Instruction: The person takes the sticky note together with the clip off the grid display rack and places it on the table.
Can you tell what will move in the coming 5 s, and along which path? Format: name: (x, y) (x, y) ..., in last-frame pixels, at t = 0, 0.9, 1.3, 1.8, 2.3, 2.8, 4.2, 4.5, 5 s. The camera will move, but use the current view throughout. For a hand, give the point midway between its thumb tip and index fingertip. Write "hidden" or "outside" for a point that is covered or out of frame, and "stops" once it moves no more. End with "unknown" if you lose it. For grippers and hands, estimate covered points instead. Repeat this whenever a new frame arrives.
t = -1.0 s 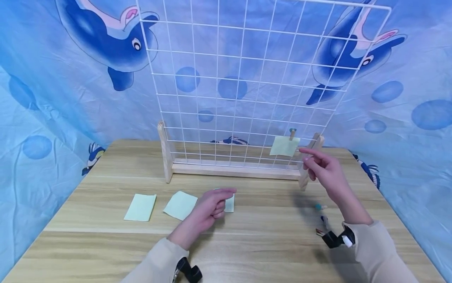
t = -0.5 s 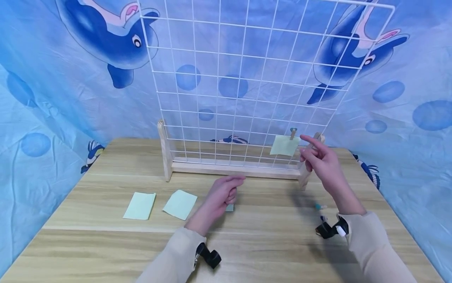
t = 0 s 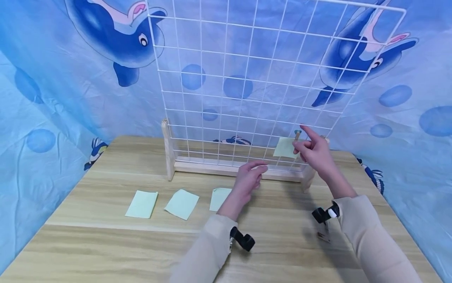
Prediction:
light green sticky note: (285, 148) (285, 148) (285, 148) (286, 148) (287, 149) (287, 148) (241, 173) (216, 182) (188, 195)
small wooden clip with teal top: (297, 135) (297, 134) (297, 134) (296, 135) (297, 135) (297, 133) (298, 162) (295, 170) (293, 189)
left hand: (265, 167) (269, 159) (272, 158) (273, 158) (273, 158) (273, 158) (222, 181) (197, 193) (166, 209)
right hand: (294, 132) (293, 132) (293, 133) (293, 133) (294, 133) (295, 130) (298, 160) (293, 170) (291, 189)

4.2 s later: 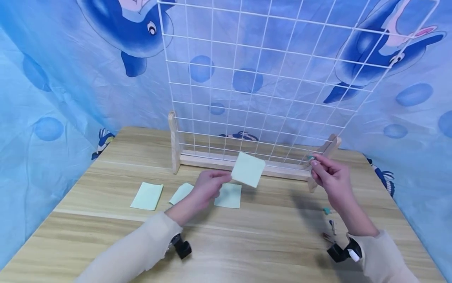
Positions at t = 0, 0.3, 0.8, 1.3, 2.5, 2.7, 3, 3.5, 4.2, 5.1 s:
light green sticky note: (248, 170) (223, 178) (194, 190) (201, 212) (252, 209) (257, 206) (260, 199) (267, 207) stops
small wooden clip with teal top: (309, 161) (305, 169) (302, 189) (312, 216) (327, 253) (329, 256) (331, 258) (324, 260) stops
left hand: (228, 177) (203, 188) (172, 203) (180, 228) (235, 221) (240, 218) (244, 213) (241, 213) (235, 211) (198, 208)
right hand: (308, 159) (303, 169) (299, 189) (310, 213) (324, 252) (325, 255) (327, 255) (333, 245) (325, 238) (291, 225)

